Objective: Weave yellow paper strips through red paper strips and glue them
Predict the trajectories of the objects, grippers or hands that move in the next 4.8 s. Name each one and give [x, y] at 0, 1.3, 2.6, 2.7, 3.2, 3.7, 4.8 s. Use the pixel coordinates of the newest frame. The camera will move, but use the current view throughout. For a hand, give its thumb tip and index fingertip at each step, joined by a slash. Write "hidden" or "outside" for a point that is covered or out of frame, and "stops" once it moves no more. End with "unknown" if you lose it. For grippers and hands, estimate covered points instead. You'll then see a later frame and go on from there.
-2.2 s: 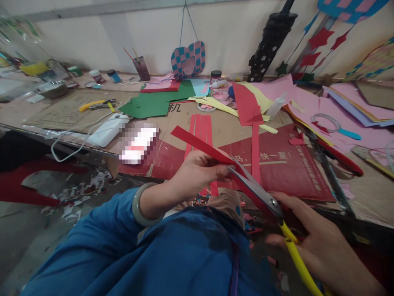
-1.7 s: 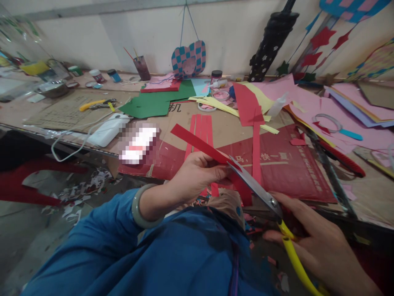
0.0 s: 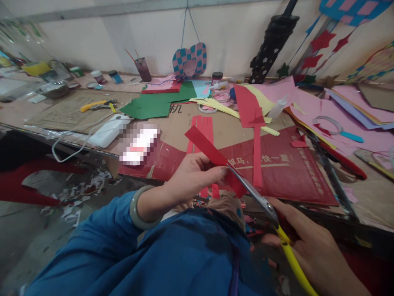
scissors with yellow and red handles: [272, 215] [267, 215] [266, 214] [265, 214] [263, 211] [265, 213] hidden
long red paper strip: [219, 160] [224, 165] [227, 170] [225, 170] [226, 173] [231, 176] [224, 163]
left hand: [241, 171]/[235, 170] [240, 173]/[238, 171] [233, 163]/[228, 165] [230, 160]/[223, 161] [230, 165]/[224, 167] [236, 164]/[228, 168] [224, 150]/[216, 153]
right hand: [260, 233]/[261, 204] [253, 224]/[251, 201] [253, 225]/[250, 202] stops

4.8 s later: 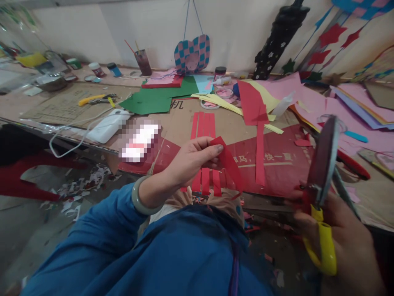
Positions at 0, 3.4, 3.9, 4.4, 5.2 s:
scissors with yellow and red handles: hidden [279, 219] [325, 183] [307, 177] [309, 175]
long red paper strip: [228, 161] [222, 160] [230, 171] [222, 152] [229, 155]
left hand: [230, 148]/[220, 151] [240, 169]/[236, 169] [229, 156]/[221, 158] [224, 149]/[218, 153] [224, 138]/[222, 140]

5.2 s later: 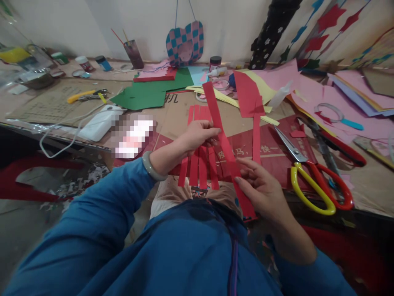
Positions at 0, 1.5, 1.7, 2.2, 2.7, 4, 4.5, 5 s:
long red paper strip: [226, 147] [217, 145] stops
narrow red paper strip: [257, 140] [253, 129] [253, 135] [232, 140] [227, 138] [229, 146] stops
wide red paper piece: [248, 94] [248, 94] [248, 94] [248, 94] [248, 94] [245, 92] [256, 80] [232, 169]
left hand: [220, 130]/[218, 132] [202, 190]/[209, 175] [203, 193]/[210, 178] [212, 195]/[217, 181] [199, 192]/[205, 180] [166, 193]/[174, 188] [167, 196]/[176, 191] [199, 150]/[215, 149]
right hand: [234, 176]/[231, 161] [245, 152]/[250, 142] [243, 167]/[247, 155] [234, 188]/[236, 169] [218, 192]/[217, 174] [238, 112]/[251, 107] [269, 87]/[273, 87] [260, 199]/[254, 192]

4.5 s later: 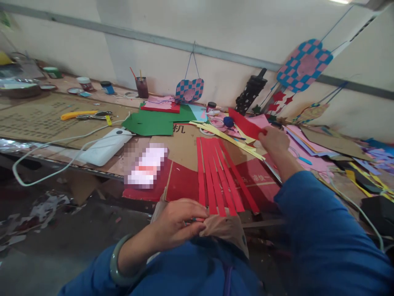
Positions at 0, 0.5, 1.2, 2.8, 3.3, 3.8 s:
wide red paper piece: [247, 126] [268, 208] outside [244, 218] [249, 242] [225, 235]
left hand: [206, 228]/[211, 221] [248, 184]/[248, 181] outside unknown
right hand: [257, 132]/[259, 132] [282, 223]/[274, 217] [283, 238]/[250, 197] [305, 228]/[303, 215] [306, 238]/[306, 212] [306, 261]/[299, 236]

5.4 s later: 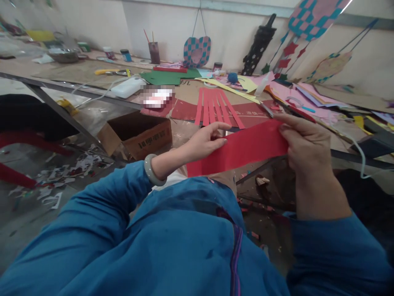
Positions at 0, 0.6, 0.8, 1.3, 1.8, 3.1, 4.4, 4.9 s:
wide red paper piece: [240, 149] [239, 144] [257, 105] [240, 94] [223, 109] [222, 112] [229, 112] [228, 112]
left hand: [224, 140]/[232, 131] [228, 143]/[230, 127] [230, 107]/[244, 87] [236, 84]/[233, 92] [216, 113]/[214, 114] [217, 109]/[214, 115] [225, 112]/[229, 116] [226, 117]/[224, 121]
right hand: [277, 127]/[272, 116] [275, 136]/[271, 128] unknown

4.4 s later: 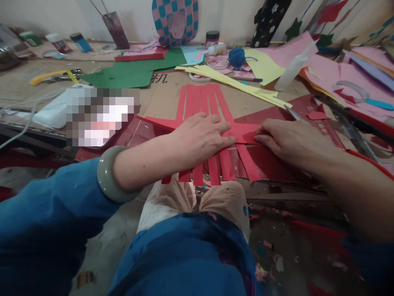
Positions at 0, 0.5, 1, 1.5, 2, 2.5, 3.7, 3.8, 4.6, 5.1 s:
wide red paper piece: [228, 132] [226, 132] [216, 130] [211, 129] [207, 130] [210, 132] [204, 133] [205, 133] [205, 130] [211, 132]
left hand: [219, 142]/[228, 144] [222, 151]/[219, 153] [220, 150]/[218, 150] [219, 152]/[222, 150] [220, 152]/[223, 153] [220, 153]/[225, 151] [172, 135]/[174, 135] [171, 134]/[173, 135] [159, 145]/[168, 140] [212, 186]/[205, 148]
right hand: [254, 136]/[256, 137] [259, 132]/[263, 133] [307, 125]/[297, 115] [245, 168]/[247, 147] [265, 164]/[260, 150] [236, 159]/[229, 146] [235, 158]/[232, 146] stops

